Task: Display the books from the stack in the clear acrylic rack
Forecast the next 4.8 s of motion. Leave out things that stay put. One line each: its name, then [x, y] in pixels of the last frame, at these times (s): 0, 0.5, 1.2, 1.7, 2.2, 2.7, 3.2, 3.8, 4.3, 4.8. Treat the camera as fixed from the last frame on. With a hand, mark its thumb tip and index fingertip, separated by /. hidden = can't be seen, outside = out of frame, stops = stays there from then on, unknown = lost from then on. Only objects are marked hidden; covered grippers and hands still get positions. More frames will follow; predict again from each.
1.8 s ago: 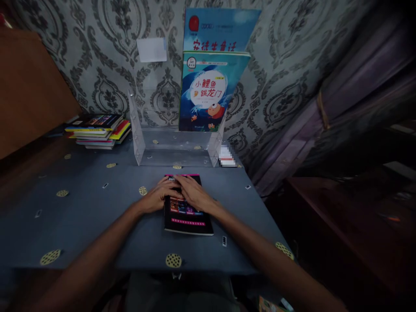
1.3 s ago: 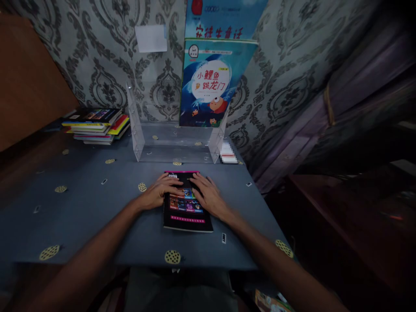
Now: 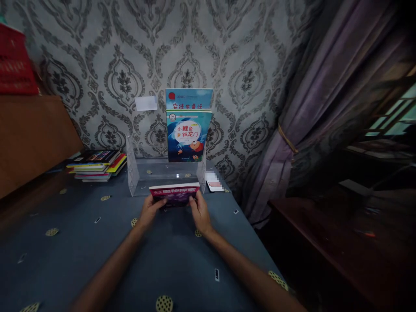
magenta and black book: [174, 196] [177, 196] [177, 195] [176, 196] [172, 197] [173, 196] [174, 191] [175, 184] [182, 179] [188, 162]
left hand: [168, 199]/[168, 194] [169, 201]/[169, 194] [168, 203]/[167, 194] [169, 203]/[167, 193] [168, 204]/[166, 195] [155, 196]/[159, 190] [157, 194]/[161, 192] [160, 189]/[163, 187] [168, 183]/[170, 181] [174, 168]/[176, 164]
right hand: [191, 197]/[185, 192] [187, 200]/[190, 186] [186, 199]/[191, 186] [185, 200]/[190, 187] [186, 201]/[183, 193] [189, 201]/[184, 195] [190, 198]/[187, 193] [191, 192]/[187, 187] [197, 186]/[194, 181] [204, 167]/[199, 165]

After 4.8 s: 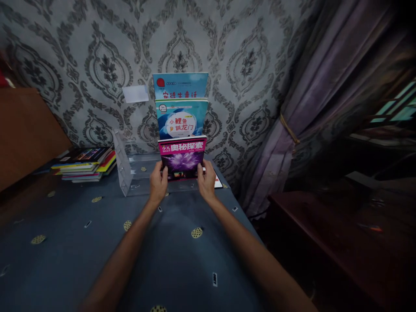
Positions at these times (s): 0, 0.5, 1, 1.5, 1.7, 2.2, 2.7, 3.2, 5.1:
magenta and black book: [182, 159] [187, 139] [188, 142] [183, 147] [181, 149] [180, 153] [182, 151] stops
left hand: [167, 166]/[169, 162] [169, 148]/[170, 145] [171, 148]/[172, 144] [167, 153]/[168, 148] [164, 155]/[165, 149] [165, 157]/[165, 154] [167, 157]/[167, 152] [168, 159]/[168, 153] [194, 199]/[196, 197]
right hand: [199, 164]/[195, 161] [205, 146]/[201, 142] [203, 148]/[199, 143] [199, 153]/[195, 152] [198, 155]/[193, 154] [197, 158]/[195, 151] [200, 158]/[198, 149] [204, 157]/[204, 149] unknown

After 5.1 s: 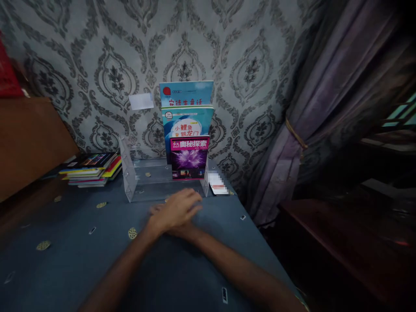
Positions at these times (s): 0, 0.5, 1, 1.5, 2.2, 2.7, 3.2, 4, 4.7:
dark blue book with tank cover: [90, 160] [90, 160] [90, 160] [90, 160] [91, 163] [85, 167] [78, 184] [78, 193] [80, 214]
left hand: [200, 206]/[201, 204] [214, 266]/[198, 251] [163, 215]/[152, 215] [101, 167]/[90, 158] [103, 169]/[101, 165] [88, 181]/[93, 174] [80, 208]/[85, 192] [75, 219]/[83, 199] [72, 235]/[85, 218]

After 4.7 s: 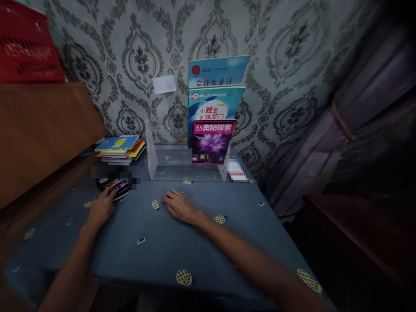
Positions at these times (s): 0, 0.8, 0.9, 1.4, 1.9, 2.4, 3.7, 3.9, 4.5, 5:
dark blue book with tank cover: [114, 185] [142, 203] [148, 202] [167, 208] [170, 207] [171, 211] [170, 216] [171, 209] [180, 195] [184, 199]
left hand: [109, 200]/[118, 189] [154, 220]/[156, 209] [163, 219]/[164, 209] [189, 222]/[186, 218] [153, 200]/[154, 195] [154, 201]/[156, 196] [171, 236]/[174, 223] [167, 223]/[169, 221] [162, 193]/[152, 209] [167, 185]/[170, 192]
right hand: [166, 204]/[163, 204] [170, 194]/[165, 193] [172, 192]/[166, 191] [182, 198]/[177, 194] [181, 198]/[178, 192] [183, 203]/[180, 196] [189, 205]/[188, 207] [195, 197]/[191, 207] [194, 203]/[193, 197] [198, 196]/[204, 203]

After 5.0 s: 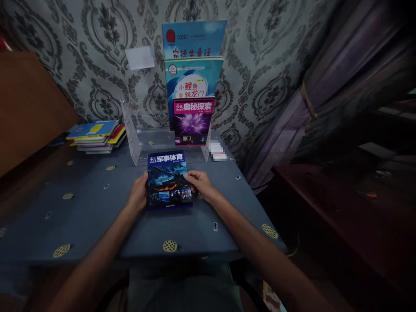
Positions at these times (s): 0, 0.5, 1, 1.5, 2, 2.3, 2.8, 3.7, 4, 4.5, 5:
dark blue book with tank cover: [168, 179] [175, 189] stops
left hand: [150, 168]/[155, 175] [157, 181]/[157, 178] [160, 175]/[162, 174] [160, 176]/[162, 174] [157, 174]/[162, 172] [155, 175]/[162, 170] [156, 175]/[162, 170] [159, 176]/[162, 171] stops
right hand: [181, 175]/[187, 181] [182, 184]/[192, 187] [187, 176]/[191, 183] [178, 178]/[175, 171] [184, 176]/[182, 170] [184, 176]/[182, 171] [186, 176]/[182, 175] [178, 189]/[174, 180] [183, 181]/[181, 172] [183, 182]/[180, 173] [180, 193]/[179, 174]

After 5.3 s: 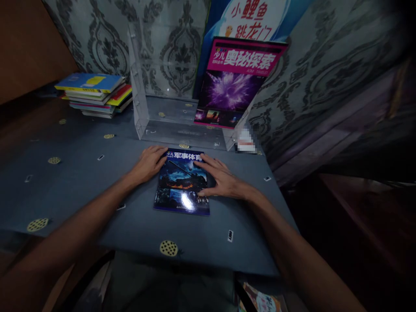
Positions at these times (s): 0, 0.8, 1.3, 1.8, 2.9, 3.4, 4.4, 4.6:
dark blue book with tank cover: [183, 180] [183, 180] [183, 180] [183, 180] [183, 180] [183, 181] [196, 166] [199, 164]
left hand: [166, 157]/[170, 150] [166, 156]/[171, 150] [166, 158]/[170, 151] [165, 159]/[170, 152] [167, 158]/[172, 153] [170, 157]/[173, 155] [175, 136]/[187, 140] [182, 143]/[194, 150]

